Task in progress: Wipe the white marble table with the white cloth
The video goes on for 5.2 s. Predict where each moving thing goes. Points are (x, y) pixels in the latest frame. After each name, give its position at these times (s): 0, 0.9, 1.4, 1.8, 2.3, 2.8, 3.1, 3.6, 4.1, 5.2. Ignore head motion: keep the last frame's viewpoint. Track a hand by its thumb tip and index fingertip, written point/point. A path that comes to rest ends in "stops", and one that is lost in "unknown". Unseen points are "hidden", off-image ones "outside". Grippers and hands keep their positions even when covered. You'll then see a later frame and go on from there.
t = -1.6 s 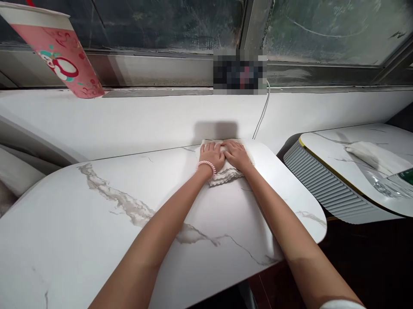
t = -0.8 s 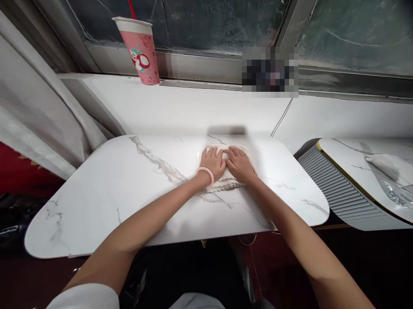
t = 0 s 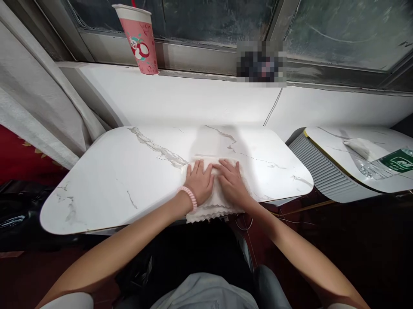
white cloth: (216, 189) (196, 140) (195, 135) (194, 143) (188, 191) (180, 199) (172, 174) (169, 144) (168, 134) (149, 180)
left hand: (212, 173)/(210, 164) (194, 128)/(195, 126) (193, 125)/(194, 123) (191, 133)/(191, 128) (185, 175)/(183, 164) (178, 182)/(177, 170) (169, 162)/(170, 154) (167, 134)/(169, 130) (167, 124)/(169, 123) (149, 169)/(152, 159)
right hand: (220, 174)/(211, 166) (198, 129)/(194, 125) (198, 125)/(194, 124) (196, 133)/(192, 130) (189, 178)/(185, 164) (181, 185)/(178, 169) (173, 162)/(170, 152) (170, 133)/(168, 131) (170, 123)/(168, 124) (149, 172)/(153, 160)

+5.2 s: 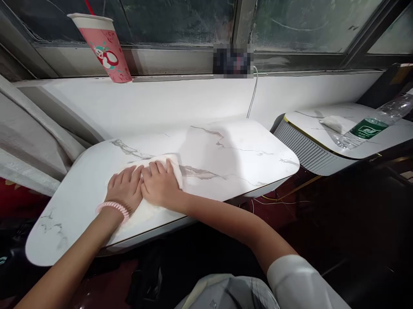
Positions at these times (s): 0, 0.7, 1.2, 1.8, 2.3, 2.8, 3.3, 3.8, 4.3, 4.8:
white cloth: (143, 190) (133, 187) (139, 152) (112, 152) (97, 195) (105, 235) (99, 201) (124, 153) (134, 153) (149, 181)
left hand: (141, 179)/(142, 168) (127, 174)/(130, 165) (135, 141)/(137, 137) (105, 142)/(110, 138) (90, 180)/(97, 171) (91, 223)/(97, 206) (94, 185)/(100, 175) (120, 143)/(122, 139) (129, 144)/(133, 140) (142, 169)/(144, 161)
right hand: (141, 182)/(143, 169) (127, 177)/(127, 167) (136, 141)/(134, 139) (108, 142)/(110, 141) (92, 185)/(98, 174) (96, 230)/(97, 209) (97, 191)/(99, 179) (123, 145)/(123, 141) (131, 144)/(131, 140) (147, 172)/(144, 164)

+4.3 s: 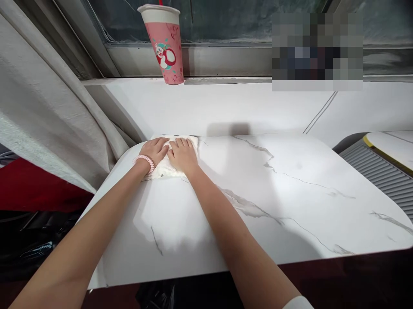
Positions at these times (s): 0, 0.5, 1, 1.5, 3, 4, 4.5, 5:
white cloth: (170, 158) (182, 197) (206, 245) (205, 167) (248, 222) (242, 146) (245, 150) (266, 190)
left hand: (167, 148)/(170, 142) (177, 183)/(180, 171) (202, 221)/(200, 199) (203, 154)/(202, 147) (243, 205)/(238, 187) (241, 139)/(242, 134) (244, 141)/(242, 135) (264, 178)/(257, 165)
right hand: (170, 149)/(170, 144) (182, 189)/(180, 178) (207, 230)/(200, 209) (208, 156)/(201, 150) (251, 211)/(239, 194) (247, 138)/(241, 134) (250, 142)/(244, 137) (270, 179)/(260, 168)

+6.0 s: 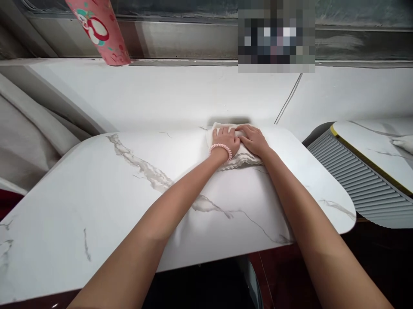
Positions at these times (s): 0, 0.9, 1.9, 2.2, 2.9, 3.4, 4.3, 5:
white cloth: (239, 147) (249, 147) (293, 187) (280, 158) (273, 139) (289, 162) (289, 197) (251, 142)
left hand: (237, 136)/(234, 130) (249, 139)/(244, 131) (295, 173)/(281, 159) (273, 144)/(268, 137) (269, 126)/(265, 122) (287, 149)/(281, 140) (286, 183)/(278, 168) (247, 130)/(247, 126)
right hand: (240, 136)/(234, 131) (253, 140)/(244, 133) (297, 171)/(281, 160) (278, 144)/(269, 137) (272, 127)/(267, 121) (291, 150)/(285, 140) (289, 179)/(281, 168) (251, 129)/(248, 124)

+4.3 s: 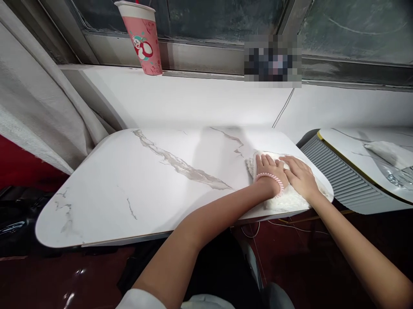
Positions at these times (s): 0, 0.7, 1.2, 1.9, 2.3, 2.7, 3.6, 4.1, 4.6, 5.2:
white cloth: (284, 182) (253, 141) (250, 140) (249, 191) (230, 195) (222, 161) (215, 143) (206, 192) (184, 176) (178, 141)
left hand: (282, 171)/(276, 160) (250, 131)/(250, 128) (247, 130)/(246, 127) (249, 181)/(248, 167) (229, 182)/(230, 167) (220, 148)/(221, 141) (212, 132)/(214, 128) (204, 177)/(207, 166) (179, 164)/(184, 155) (174, 128)/(179, 125)
right hand: (284, 167)/(278, 160) (254, 130)/(250, 127) (251, 130)/(247, 126) (251, 179)/(250, 166) (233, 179)/(231, 166) (224, 148)/(222, 142) (217, 132)/(216, 128) (207, 178)/(211, 164) (185, 166)/(186, 157) (180, 131)/(181, 128)

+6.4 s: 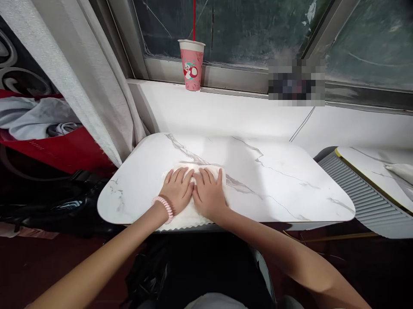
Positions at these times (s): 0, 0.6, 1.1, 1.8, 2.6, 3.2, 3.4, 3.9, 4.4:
white cloth: (193, 196) (177, 169) (178, 144) (166, 149) (157, 207) (175, 153) (180, 147) (186, 145) (190, 164)
left hand: (191, 182)/(193, 171) (177, 155)/(181, 151) (176, 134)/(180, 132) (164, 140)/(168, 137) (154, 191)/(158, 179) (172, 142)/(175, 138) (178, 136)/(180, 132) (182, 134)/(186, 131) (185, 154)/(186, 148)
right hand: (195, 186)/(192, 175) (179, 159)/(178, 153) (178, 135)/(177, 133) (166, 143)/(166, 139) (157, 198)/(156, 185) (176, 144)/(172, 141) (181, 137)/(178, 135) (188, 137)/(185, 134) (191, 158)/(186, 153)

